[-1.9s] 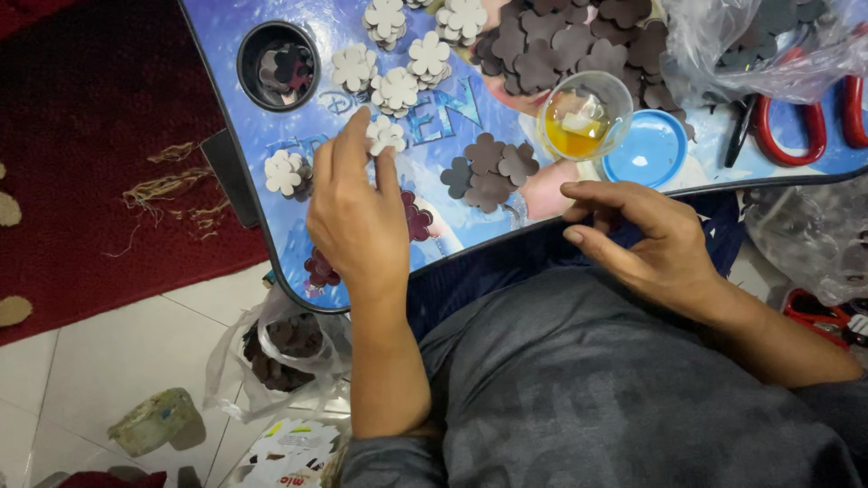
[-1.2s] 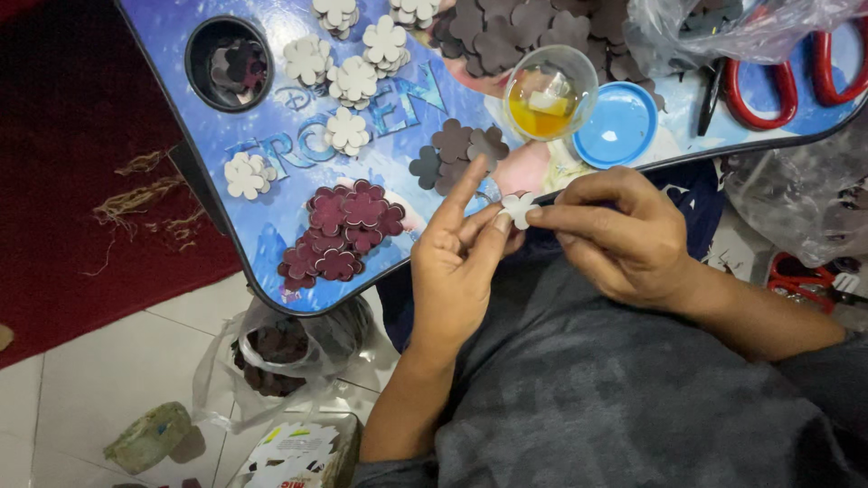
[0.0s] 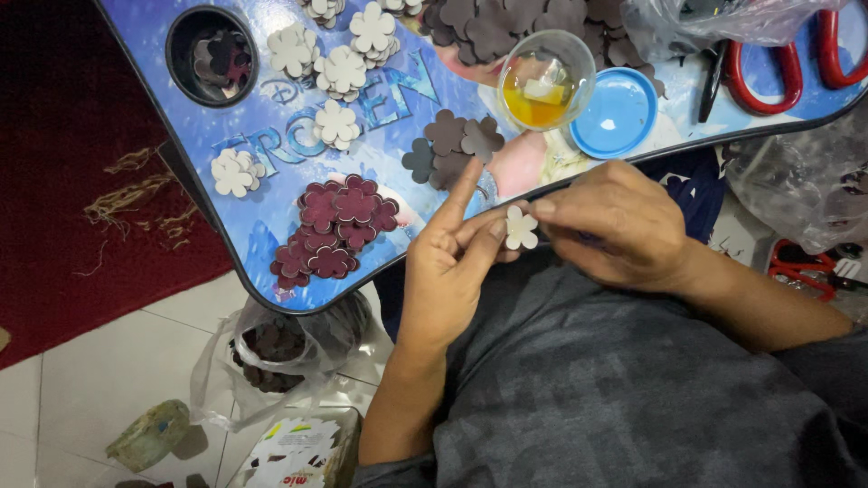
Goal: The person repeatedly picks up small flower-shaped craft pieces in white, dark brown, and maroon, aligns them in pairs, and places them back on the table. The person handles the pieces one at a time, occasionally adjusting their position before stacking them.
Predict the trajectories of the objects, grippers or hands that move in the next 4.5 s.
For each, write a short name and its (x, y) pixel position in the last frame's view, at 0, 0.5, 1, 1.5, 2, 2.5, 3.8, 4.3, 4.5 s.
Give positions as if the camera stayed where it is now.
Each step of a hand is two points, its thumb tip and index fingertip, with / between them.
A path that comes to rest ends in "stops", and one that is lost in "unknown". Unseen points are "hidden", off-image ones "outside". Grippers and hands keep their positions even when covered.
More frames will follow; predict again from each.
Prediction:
white and maroon flower cutout: (521, 228) (521, 247) (532, 208) (526, 216) (542, 227) (537, 224) (539, 236) (528, 236) (526, 236)
dark brown flower cutout: (450, 171) (450, 171) (450, 171) (454, 175) (442, 164) (474, 165) (523, 230) stops
left hand: (497, 226)/(474, 164) (507, 240)/(494, 177) (424, 164)/(413, 145) (445, 142)/(431, 137) (431, 177)/(415, 171) (454, 170)/(443, 166) (482, 218)/(498, 177) stops
right hand: (545, 224)/(546, 204) (537, 248)/(540, 225) (555, 209)/(564, 171) (550, 216)/(555, 181) (574, 223)/(572, 162) (566, 221)/(562, 160) (562, 229)/(548, 163) (553, 228)/(540, 164) (548, 229)/(536, 165)

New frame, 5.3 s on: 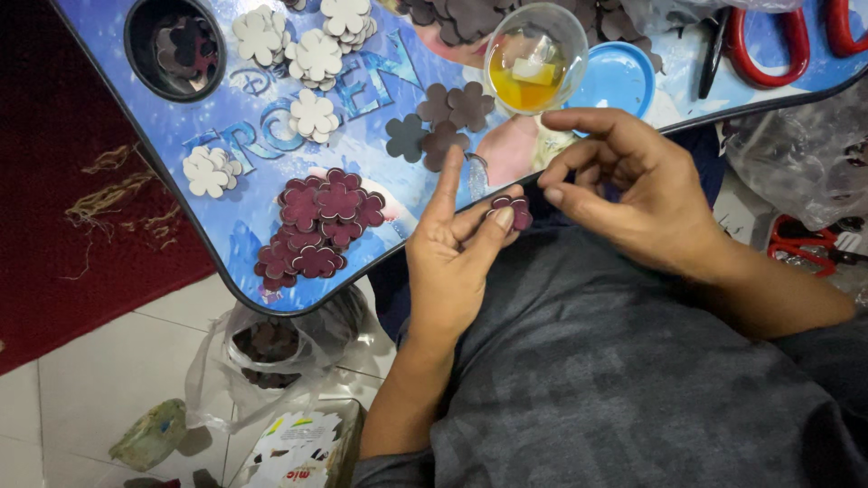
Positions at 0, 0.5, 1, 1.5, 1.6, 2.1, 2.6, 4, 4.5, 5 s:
white and maroon flower cutout: (511, 213) (514, 211) (523, 217) (517, 216) (515, 221) (290, 247) (256, 250) stops
left hand: (504, 213)/(453, 152) (516, 221)/(442, 151) (524, 235)/(444, 156) (518, 237)/(454, 155) (514, 233)/(448, 155) (298, 256)/(206, 232) (246, 253)/(162, 241) (447, 205)/(447, 196) (449, 202)/(446, 191) (448, 198)/(443, 185)
right hand: (551, 196)/(546, 117) (539, 214)/(529, 142) (534, 222)/(520, 149) (530, 215)/(513, 146) (538, 213)/(521, 143) (558, 197)/(544, 138) (551, 202)/(539, 145) (692, 26)/outside (677, 46)/outside outside

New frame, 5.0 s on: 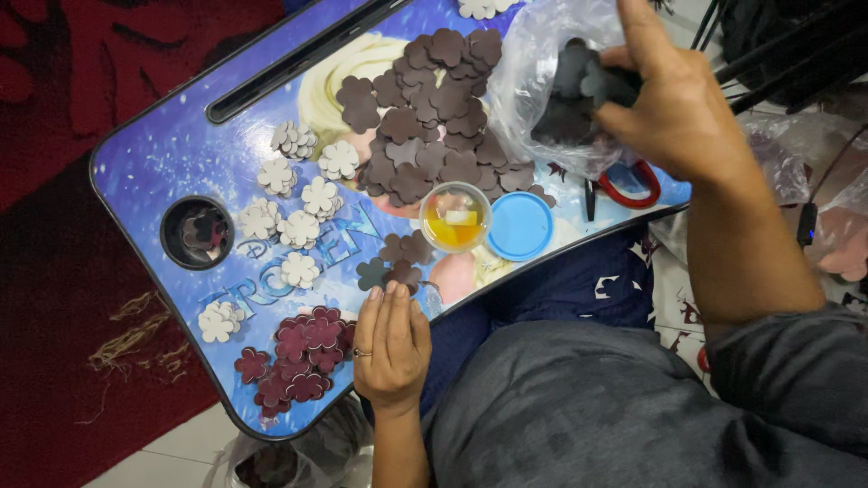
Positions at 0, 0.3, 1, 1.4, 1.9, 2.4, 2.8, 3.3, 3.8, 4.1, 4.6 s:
bunch of dark flower cutouts: (597, 81) (627, 57) (379, 287) (390, 269) stops
left hand: (406, 295)/(398, 285) (409, 298)/(397, 286) (411, 312)/(359, 295) (398, 298)/(359, 301) (400, 296)/(372, 299) (405, 298)/(385, 299) (408, 293)/(388, 294) (408, 288)/(391, 284) (361, 290)/(350, 273) (327, 262)/(302, 245) (311, 271)/(281, 249)
right hand: (596, 106)/outside (618, 92)/outside (400, 307)/(324, 227) (512, 235)/(528, 152) (596, 192)/(624, 147) (572, 193)/(588, 155) (575, 191)/(589, 152) (582, 187)/(592, 154) (534, 228)/(539, 201) (458, 254)/(461, 205) (446, 260)/(444, 213)

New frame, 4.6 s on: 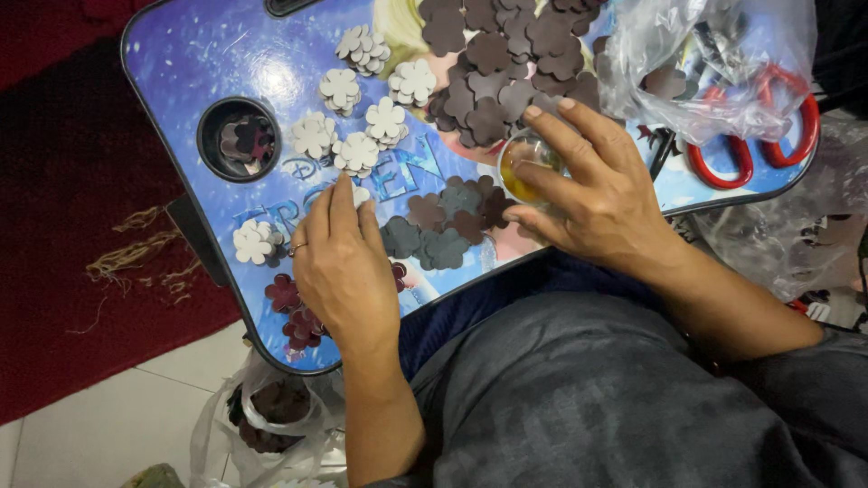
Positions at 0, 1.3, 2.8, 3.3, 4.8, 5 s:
white and maroon flower cutout: (358, 197) (446, 232) (528, 266) (537, 275) (548, 286) (558, 282)
left hand: (368, 207)/(341, 176) (428, 236)/(434, 220) (513, 278)/(500, 226) (518, 281)/(518, 231) (519, 272)/(519, 229) (512, 272)/(524, 232)
right hand: (511, 218)/(522, 167) (582, 291)/(570, 259) (564, 283)/(543, 275) (564, 281)/(572, 254) (580, 285)/(577, 202) (581, 275)/(586, 186)

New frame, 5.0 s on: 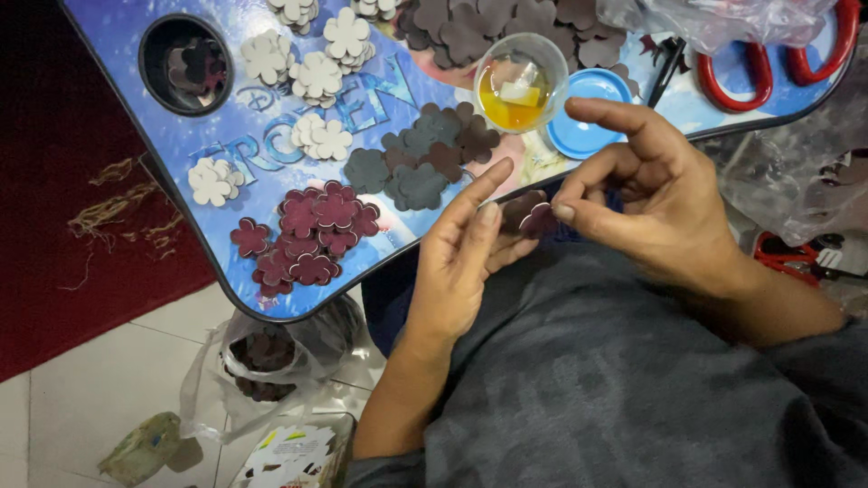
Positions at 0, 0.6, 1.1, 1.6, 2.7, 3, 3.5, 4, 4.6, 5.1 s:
white and maroon flower cutout: (538, 220) (539, 215) (530, 215) (517, 214) (525, 218) (525, 213) (524, 217) (362, 215) hidden hidden
left hand: (489, 210)/(505, 168) (488, 212)/(503, 164) (497, 215)/(497, 163) (511, 216)/(475, 157) (514, 221)/(469, 162) (522, 226)/(466, 159) (514, 219)/(467, 161) (367, 223)/(296, 196) (435, 169)/(418, 150) (341, 141)/(310, 123)
right hand: (565, 211)/(572, 107) (564, 205)/(579, 96) (554, 206)/(571, 97) (569, 192)/(582, 95) (550, 223)/(548, 124) (550, 221)/(551, 123) (549, 224)/(549, 125) (550, 221)/(558, 107) (558, 202)/(560, 122) (556, 203)/(555, 128)

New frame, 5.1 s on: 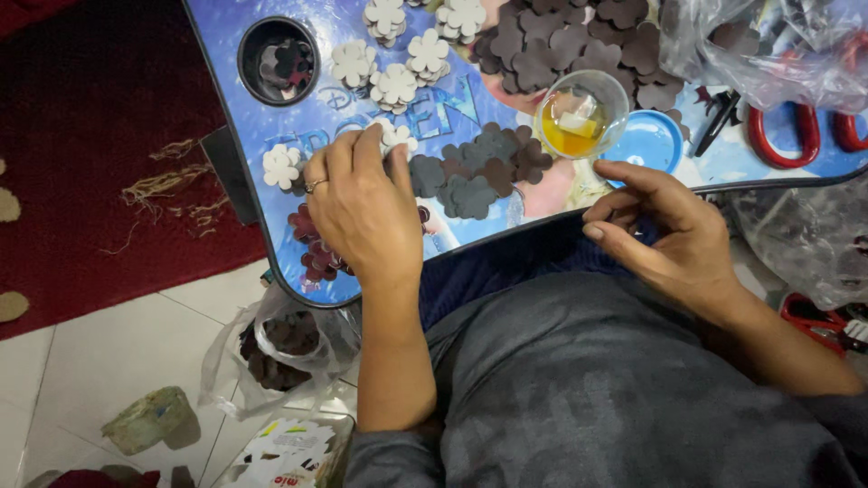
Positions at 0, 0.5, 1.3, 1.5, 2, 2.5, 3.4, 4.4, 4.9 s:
white and maroon flower cutout: (395, 138) (475, 158) (553, 229) (550, 229) (543, 235) (555, 255) (563, 236) (568, 262) (567, 259)
dark brown flower cutout: hidden hidden hidden hidden hidden hidden hidden (515, 228) (550, 254)
left hand: (401, 151)/(377, 131) (457, 178)/(448, 172) (532, 237)/(501, 172) (529, 239)/(496, 174) (524, 242)/(486, 177) (533, 253)/(515, 189) (473, 218)/(463, 203) (483, 224)/(488, 229) (531, 245)/(537, 251)
right hand: (594, 234)/(602, 164) (616, 227)/(586, 212) (579, 254)/(562, 232) (581, 251)/(556, 234) (586, 250)/(564, 230) (579, 259)/(606, 227) (588, 239)/(609, 189) (596, 259)/(601, 179) (592, 255)/(589, 168)

